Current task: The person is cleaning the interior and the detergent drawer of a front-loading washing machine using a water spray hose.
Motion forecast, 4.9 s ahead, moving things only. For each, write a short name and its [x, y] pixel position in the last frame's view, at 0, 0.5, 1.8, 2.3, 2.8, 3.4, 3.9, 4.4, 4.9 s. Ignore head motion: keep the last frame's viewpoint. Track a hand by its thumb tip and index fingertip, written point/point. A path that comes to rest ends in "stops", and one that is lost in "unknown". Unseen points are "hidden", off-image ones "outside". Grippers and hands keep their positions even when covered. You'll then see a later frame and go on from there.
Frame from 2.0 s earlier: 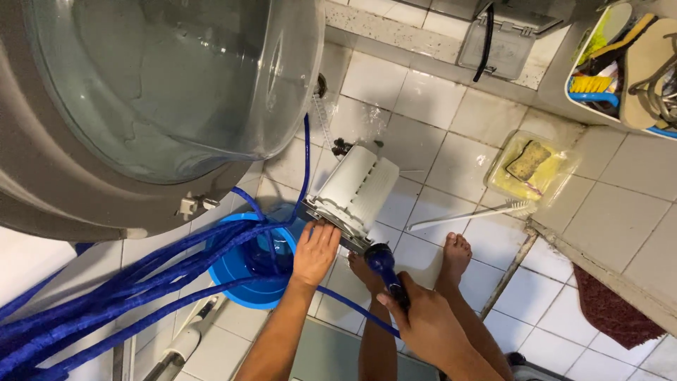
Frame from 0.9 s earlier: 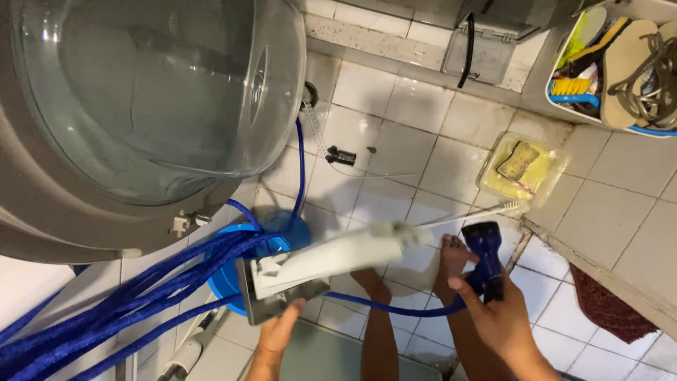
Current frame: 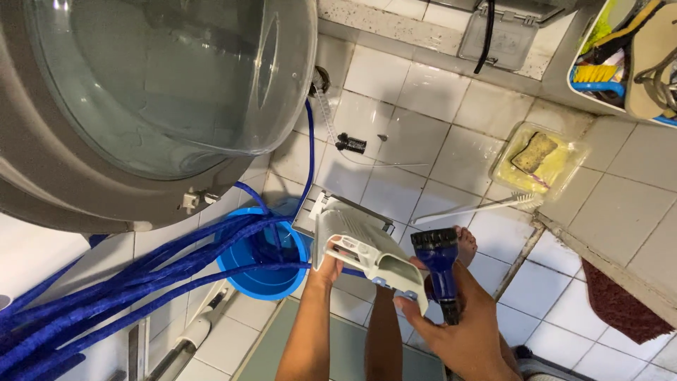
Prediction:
white detergent drawer: [360, 246] [338, 214] [340, 198] stops
blue hose spray nozzle: [440, 268] [445, 277] [488, 282] [490, 279] [485, 277] [473, 274] [461, 271] [471, 271] [471, 271]
left hand: [338, 237]/[340, 238] [314, 210]/[314, 203] [313, 191]/[311, 184] stops
right hand: [401, 302]/[421, 261] [437, 297]/[444, 300] [485, 295]/[499, 321] [485, 291]/[501, 322] [478, 290]/[495, 321] [469, 288]/[488, 321] [455, 286]/[471, 321] [465, 287]/[483, 321] [463, 284]/[481, 319]

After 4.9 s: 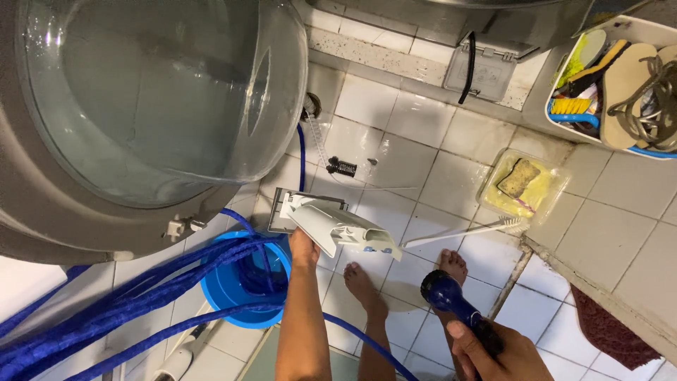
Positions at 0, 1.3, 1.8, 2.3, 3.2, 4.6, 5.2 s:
blue hose spray nozzle: [456, 305] hidden hidden [461, 306] [388, 291] stops
left hand: [305, 218]/[306, 212] [309, 229]/[311, 225] [311, 229]/[309, 222] [313, 233]/[312, 226] [332, 244]/[340, 249] [334, 245]/[314, 253] [332, 245]/[313, 255]

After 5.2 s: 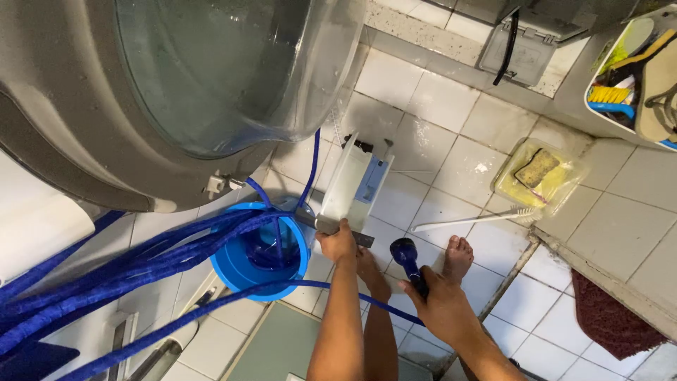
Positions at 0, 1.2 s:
blue hose spray nozzle: [409, 264] [407, 277]

